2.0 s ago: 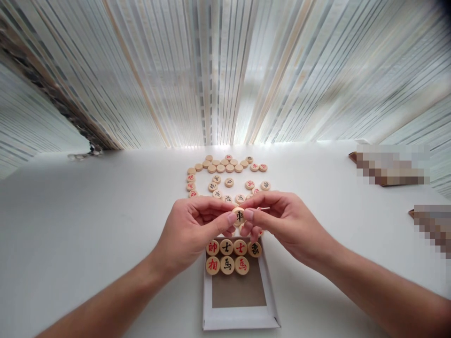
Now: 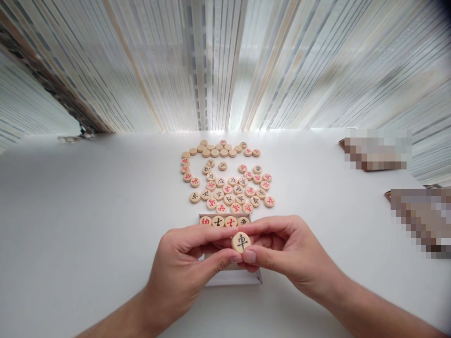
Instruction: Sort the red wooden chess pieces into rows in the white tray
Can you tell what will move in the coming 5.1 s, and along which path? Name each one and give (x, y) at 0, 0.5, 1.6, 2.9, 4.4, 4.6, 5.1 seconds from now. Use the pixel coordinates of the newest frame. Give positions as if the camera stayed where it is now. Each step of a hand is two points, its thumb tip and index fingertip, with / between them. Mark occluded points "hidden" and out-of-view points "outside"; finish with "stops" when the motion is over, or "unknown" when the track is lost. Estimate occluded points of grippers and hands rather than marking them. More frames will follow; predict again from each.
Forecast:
round wooden chess piece with black 車 character: (241, 243) (243, 246) (241, 238) (242, 246) (245, 252) (245, 253) (249, 259)
left hand: (243, 257)/(247, 233) (243, 258)/(250, 238) (240, 244)/(243, 228) (241, 258)/(252, 234) (239, 263)/(255, 243) (238, 263)/(253, 243) (244, 265)/(263, 252)
right hand: (241, 272)/(233, 224) (242, 275)/(233, 231) (244, 239)/(234, 222) (243, 246)/(225, 235) (243, 259)/(227, 254) (243, 265)/(226, 251) (243, 301)/(242, 265)

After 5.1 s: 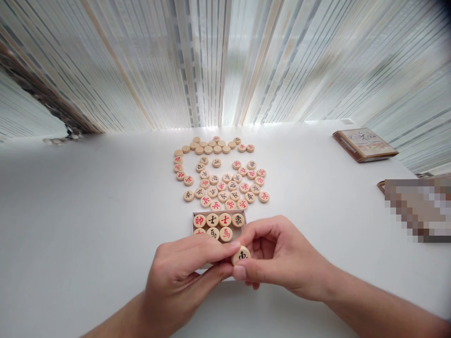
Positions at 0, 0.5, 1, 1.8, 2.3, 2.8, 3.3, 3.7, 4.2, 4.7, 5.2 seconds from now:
round wooden chess piece with black 車 character: (241, 256) (238, 251) (232, 239) (230, 237) (232, 236) (232, 239) (234, 244) (238, 249) (239, 252) (241, 254) (240, 258)
left hand: (236, 263)/(253, 249) (235, 261)/(249, 246) (227, 246)/(232, 237) (230, 244)/(236, 225) (227, 238)/(237, 221) (228, 242)/(236, 236) (238, 257)/(245, 230) (239, 260)/(244, 238) (242, 264)/(247, 245) (240, 264)/(249, 244) (245, 269)/(251, 251)
right hand: (234, 299)/(235, 262) (232, 265)/(222, 253) (235, 247)/(224, 235) (236, 237)/(224, 227) (237, 241)/(228, 221) (234, 251)/(230, 239) (234, 251)/(237, 253) (229, 284)/(236, 255) (234, 250)/(241, 260) (231, 287)/(240, 254) (234, 271)/(242, 266)

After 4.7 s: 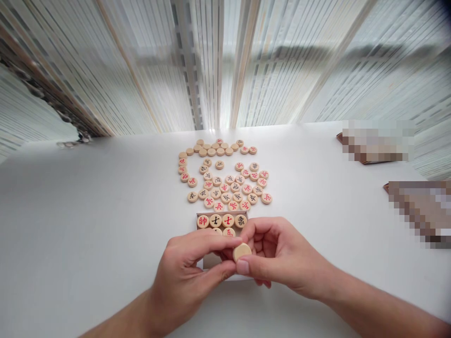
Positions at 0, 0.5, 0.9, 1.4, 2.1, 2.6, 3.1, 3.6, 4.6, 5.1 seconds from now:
round wooden chess piece with black 車 character: (242, 253) (241, 258) (237, 245) (236, 240) (245, 242) (246, 241) (243, 247) (243, 240) (242, 235) (241, 235)
left hand: (242, 263)/(250, 244) (246, 268)/(252, 251) (234, 259)/(243, 233) (231, 248)/(238, 236) (218, 237)/(229, 233) (202, 215)/(210, 212) (203, 212)/(213, 211) stops
right hand: (233, 285)/(242, 254) (236, 269)/(244, 266) (239, 253)/(234, 254) (236, 249)/(230, 247) (246, 250)/(235, 237) (252, 245)/(246, 245) (249, 251)/(243, 253) (252, 245)/(241, 250) (248, 240)/(244, 244) (249, 239)/(245, 243)

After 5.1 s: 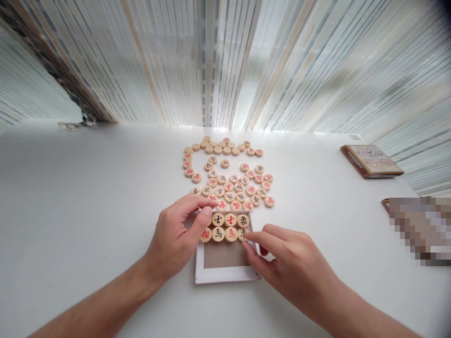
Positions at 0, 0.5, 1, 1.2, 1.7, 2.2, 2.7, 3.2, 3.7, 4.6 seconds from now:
left hand: (210, 208)/(218, 209) (194, 192)/(200, 194) (199, 195)/(204, 197) (200, 196)/(204, 197) (180, 180)/(182, 178) (186, 187)/(187, 185) (188, 189)/(190, 189) (190, 190)/(190, 189) (190, 189)/(190, 189) (190, 193)/(195, 191)
right hand: (251, 239)/(246, 243) (268, 198)/(270, 214) (269, 192)/(269, 208) (269, 193)/(269, 210) (268, 192)/(269, 211) (268, 193)/(268, 212) (265, 194)/(266, 212) (264, 195)/(266, 214) (269, 192)/(270, 211) (258, 156)/(258, 169)

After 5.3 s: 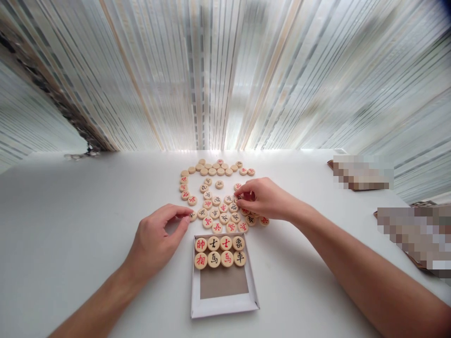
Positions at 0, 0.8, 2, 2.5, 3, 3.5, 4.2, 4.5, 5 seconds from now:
round wooden chess piece with black 車 character: (238, 199) (239, 197) (222, 263) (222, 266) (223, 258) (223, 257) (231, 267) (234, 270) (226, 270)
left hand: (189, 216)/(192, 215) (188, 219)/(193, 216) (226, 263)/(229, 266) (226, 267)/(233, 272) (223, 260)/(226, 249) (225, 263)/(230, 246) (225, 275)/(238, 255) (230, 286)/(243, 268) (232, 283)/(238, 256)
right hand: (240, 202)/(235, 202) (234, 197)/(234, 195) (220, 276)/(221, 260) (218, 273)/(222, 269) (227, 257)/(219, 238) (226, 264)/(218, 236) (219, 303)/(225, 262) (218, 293)/(233, 274) (226, 276)/(225, 271)

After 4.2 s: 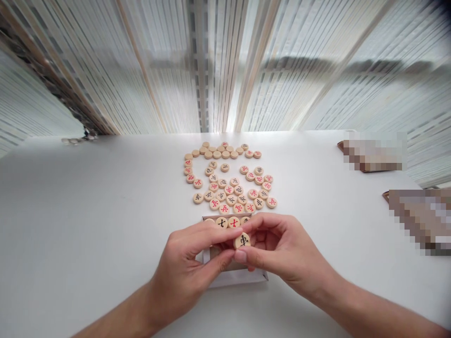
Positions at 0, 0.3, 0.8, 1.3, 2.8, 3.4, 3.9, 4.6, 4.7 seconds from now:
round wooden chess piece with black 車 character: (242, 242) (246, 245) (238, 245) (241, 253) (240, 247) (236, 237) stops
left hand: (236, 250)/(250, 231) (241, 260)/(255, 243) (243, 257)/(251, 232) (244, 264)/(255, 242) (241, 257)/(250, 235) (231, 246)/(240, 231) (232, 246)/(239, 231) (232, 246)/(242, 240) (234, 248)/(242, 237)
right hand: (232, 274)/(235, 238) (232, 265)/(244, 249) (239, 249)/(237, 246) (240, 273)/(245, 255) (242, 247)/(233, 241) (237, 250)/(236, 238) (243, 245)/(236, 229) (239, 240)/(235, 232) (239, 241)/(235, 232)

